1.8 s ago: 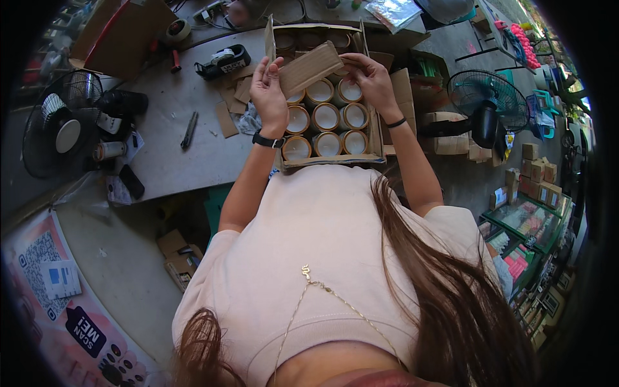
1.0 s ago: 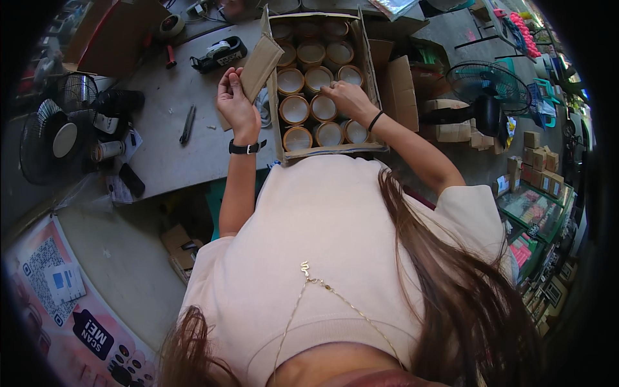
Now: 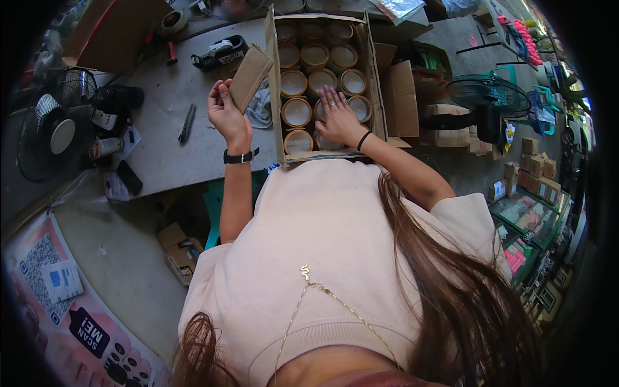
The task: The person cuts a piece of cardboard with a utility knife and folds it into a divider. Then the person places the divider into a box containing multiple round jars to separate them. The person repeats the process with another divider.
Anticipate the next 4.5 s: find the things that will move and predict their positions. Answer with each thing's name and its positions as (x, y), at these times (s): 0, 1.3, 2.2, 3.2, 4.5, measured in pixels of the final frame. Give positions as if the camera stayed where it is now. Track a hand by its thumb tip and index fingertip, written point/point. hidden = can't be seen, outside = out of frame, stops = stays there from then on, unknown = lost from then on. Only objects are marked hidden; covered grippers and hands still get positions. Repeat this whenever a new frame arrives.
large folded cardboard divider: (249, 77) (275, 80) (343, 80) (401, 90) (368, 105)
left hand: (221, 87)/(222, 82) (244, 80)/(246, 79) (301, 68)/(297, 65) (268, 74)/(244, 72) (318, 113)/(316, 103)
right hand: (320, 121)/(324, 91) (306, 96)/(316, 74) (354, 81)/(348, 70) (410, 97)/(408, 89) (378, 101)/(376, 96)

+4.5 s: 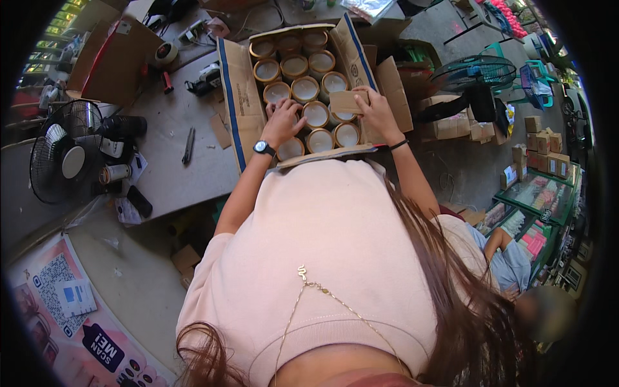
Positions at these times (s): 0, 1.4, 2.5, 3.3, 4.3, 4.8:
large folded cardboard divider: (348, 102) hidden (312, 129) (313, 129) hidden hidden
small cardboard strip: (221, 132) (221, 132) (221, 132) (221, 132) (213, 129) (282, 92)
left hand: (305, 119)/(301, 110) (310, 131)/(299, 106) (311, 133)/(305, 132) (308, 127)/(303, 129) (229, 130)/(213, 139) (267, 97)/(277, 96)
right hand: (356, 96)/(355, 91) (336, 122)/(336, 121) (322, 128)/(322, 126) (316, 129)/(322, 116) (321, 100)/(323, 97) (293, 80)/(287, 70)

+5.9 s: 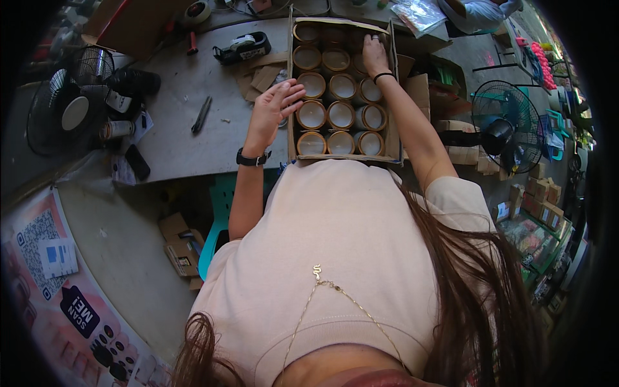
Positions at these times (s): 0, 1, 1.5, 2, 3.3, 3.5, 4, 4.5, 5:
folded cardboard piece: (265, 78) (265, 78) (262, 76) (263, 65) hidden hidden hidden hidden hidden
left hand: (286, 84)/(296, 81) (287, 84)/(296, 81) (258, 81)/(245, 81) (249, 74)/(244, 72) (307, 76)/(302, 51) (309, 76)/(302, 51) (311, 76)/(305, 51) (312, 75)/(308, 53) (260, 55)/(275, 58)
right hand: (367, 43)/(367, 42) (366, 48)/(363, 48) (366, 51)/(363, 47) (377, 54)/(376, 46) (383, 69)/(384, 60) (373, 75)/(377, 57) (353, 77)/(375, 60) (362, 81)/(385, 66) (356, 86)/(376, 67)

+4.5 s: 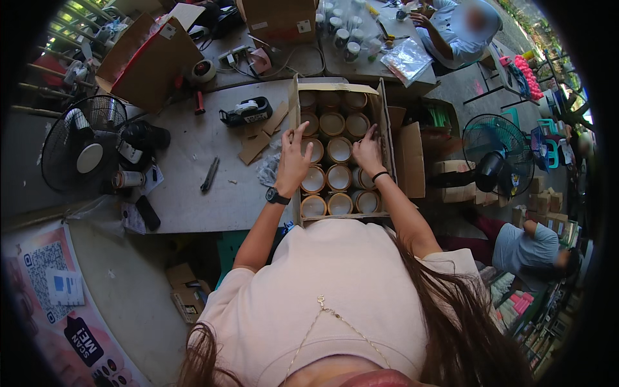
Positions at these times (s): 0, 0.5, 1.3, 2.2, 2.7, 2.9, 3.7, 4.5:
short cardboard divider: (255, 145) (257, 140) (260, 131) (386, 161) (380, 156) hidden hidden hidden
left hand: (311, 144)/(307, 123) (264, 124)/(277, 127) (255, 146)/(256, 135) (350, 194)/(364, 181) (344, 193)/(359, 182) (342, 194)/(359, 184) (246, 123)/(246, 117) (257, 156)/(249, 140)
right hand: (357, 142)/(377, 125) (352, 149)/(370, 128) (377, 127)/(376, 115) (396, 162)/(394, 155) (370, 160)/(382, 155) (361, 162)/(378, 143) (371, 157)/(378, 150) (386, 144)/(379, 145)

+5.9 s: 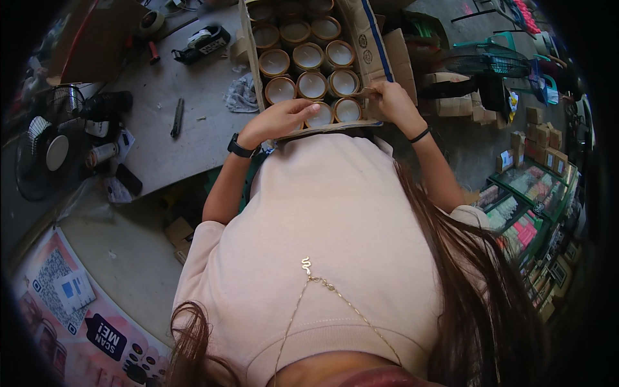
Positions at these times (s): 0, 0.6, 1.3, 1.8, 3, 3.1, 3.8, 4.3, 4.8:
long creased cardboard strip: (239, 50) (239, 50) (239, 50) (239, 50) (239, 50) (239, 50) (239, 50) (244, 46) (191, 56)
left hand: (319, 109)/(311, 108) (325, 138)/(313, 142) (328, 138)/(312, 144) (328, 138)/(314, 141) (326, 133)/(316, 138) (327, 134)/(315, 139) (244, 68)/(260, 74) (245, 53)/(241, 34) (190, 53)/(185, 43)
right hand: (378, 95)/(368, 89) (376, 98)/(366, 90) (358, 100)/(340, 79) (326, 107)/(338, 72) (349, 98)/(349, 53) (349, 99)/(348, 54) (338, 66)/(351, 56) (335, 67)/(354, 54) (356, 42)/(353, 34)

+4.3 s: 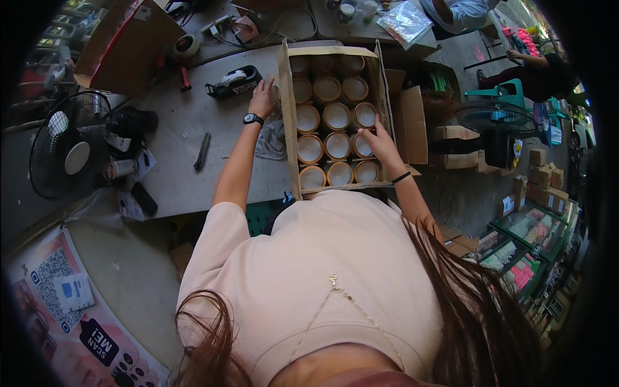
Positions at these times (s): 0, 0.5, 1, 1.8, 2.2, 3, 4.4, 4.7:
long creased cardboard strip: (272, 92) (229, 106) (319, 137) (275, 124) (248, 108) (246, 125) stops
left hand: (273, 100)/(271, 80) (229, 104)/(224, 91) (308, 140)/(303, 113) (243, 132)/(243, 126) (242, 121)/(244, 122) (273, 143)/(263, 137) (345, 226)/(324, 240) (365, 233)/(341, 236)
right hand: (359, 130)/(376, 116) (384, 116)/(380, 104) (342, 137)/(339, 126) (337, 152)/(331, 131) (362, 139)/(358, 123) (323, 160)/(320, 148) (357, 242)/(356, 236) (375, 275)/(346, 246)

